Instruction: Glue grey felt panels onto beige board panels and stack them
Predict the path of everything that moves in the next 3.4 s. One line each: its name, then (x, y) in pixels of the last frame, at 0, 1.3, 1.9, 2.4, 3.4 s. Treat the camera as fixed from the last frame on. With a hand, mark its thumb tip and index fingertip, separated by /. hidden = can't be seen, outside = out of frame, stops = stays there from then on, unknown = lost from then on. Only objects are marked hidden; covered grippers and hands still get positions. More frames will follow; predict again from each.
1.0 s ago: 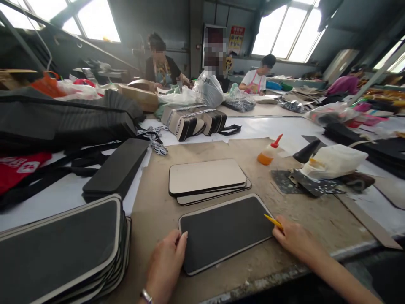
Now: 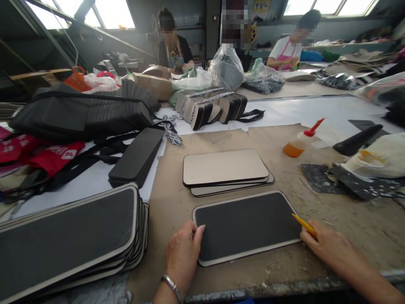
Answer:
yellow-handled glue brush: (305, 225) (306, 216) (312, 218) (313, 225) (308, 224)
dark grey felt panel: (247, 225) (247, 222) (246, 227) (237, 231) (243, 227)
beige board panel: (247, 227) (247, 224) (247, 229) (240, 233) (243, 228)
left hand: (200, 228)/(198, 239) (200, 232)/(193, 225) (201, 226)/(195, 230) (200, 229)/(193, 231) (199, 222)/(190, 233)
right hand: (304, 231)/(309, 238) (298, 219)/(302, 222) (301, 222)/(306, 226) (294, 227)/(306, 241) (286, 228)/(304, 241)

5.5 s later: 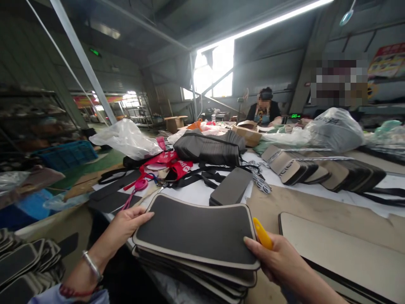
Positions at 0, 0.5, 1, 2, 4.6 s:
yellow-handled glue brush: (263, 236) (309, 262) outside outside outside
dark grey felt panel: (197, 230) (182, 231) stops
beige board panel: (197, 232) (183, 232) stops
beige board panel: (345, 252) (345, 252) (350, 262) outside outside
right hand: (243, 237)/(255, 252) (283, 244)/(294, 270) outside outside outside

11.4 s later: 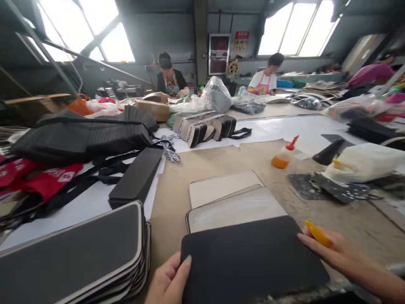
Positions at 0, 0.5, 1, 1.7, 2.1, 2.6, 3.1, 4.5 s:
yellow-handled glue brush: (318, 235) (275, 202) (275, 200) (275, 198) (274, 199) (275, 199) hidden (281, 192)
dark grey felt panel: (252, 260) (233, 226) (232, 229) (239, 221) (238, 222) (235, 222) stops
right hand: (298, 234)/(306, 247) (273, 203)/(276, 208) (272, 201)/(275, 206) stops

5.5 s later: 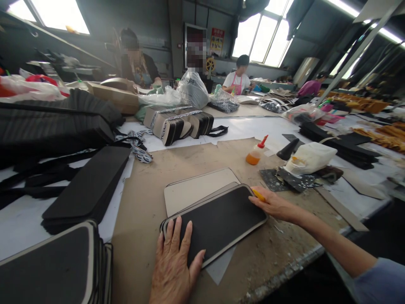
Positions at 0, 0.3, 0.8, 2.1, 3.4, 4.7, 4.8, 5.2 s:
yellow-handled glue brush: (259, 195) (261, 199) (269, 200) (259, 184) hidden (259, 210) stops
dark grey felt panel: (216, 222) (217, 223) (220, 223) (216, 230) (228, 194) (206, 239) (207, 239) (214, 233)
beige board panel: (216, 224) (217, 225) (220, 226) (216, 234) (225, 199) (207, 240) (209, 240) (214, 235)
left hand: (196, 248)/(191, 224) (196, 248)/(191, 223) (198, 249)/(192, 224) (288, 259)/(289, 233) (210, 234)/(222, 230) unknown
right hand: (250, 197)/(252, 201) (252, 204)/(257, 208) (254, 207)/(262, 213) (246, 196)/(250, 201) unknown

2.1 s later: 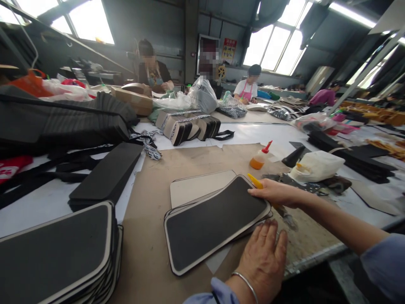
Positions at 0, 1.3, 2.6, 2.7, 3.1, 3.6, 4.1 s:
yellow-handled glue brush: (258, 184) hidden (258, 210) (258, 210) (259, 211) (256, 211) (255, 212)
dark grey felt panel: (215, 223) (228, 190) (206, 232) (207, 233) (213, 226) (209, 232) (205, 235)
beige board panel: (215, 225) (228, 192) (206, 234) (207, 234) (213, 228) (209, 234) (204, 237)
left hand: (282, 256)/(284, 232) (209, 224)/(221, 222) unknown

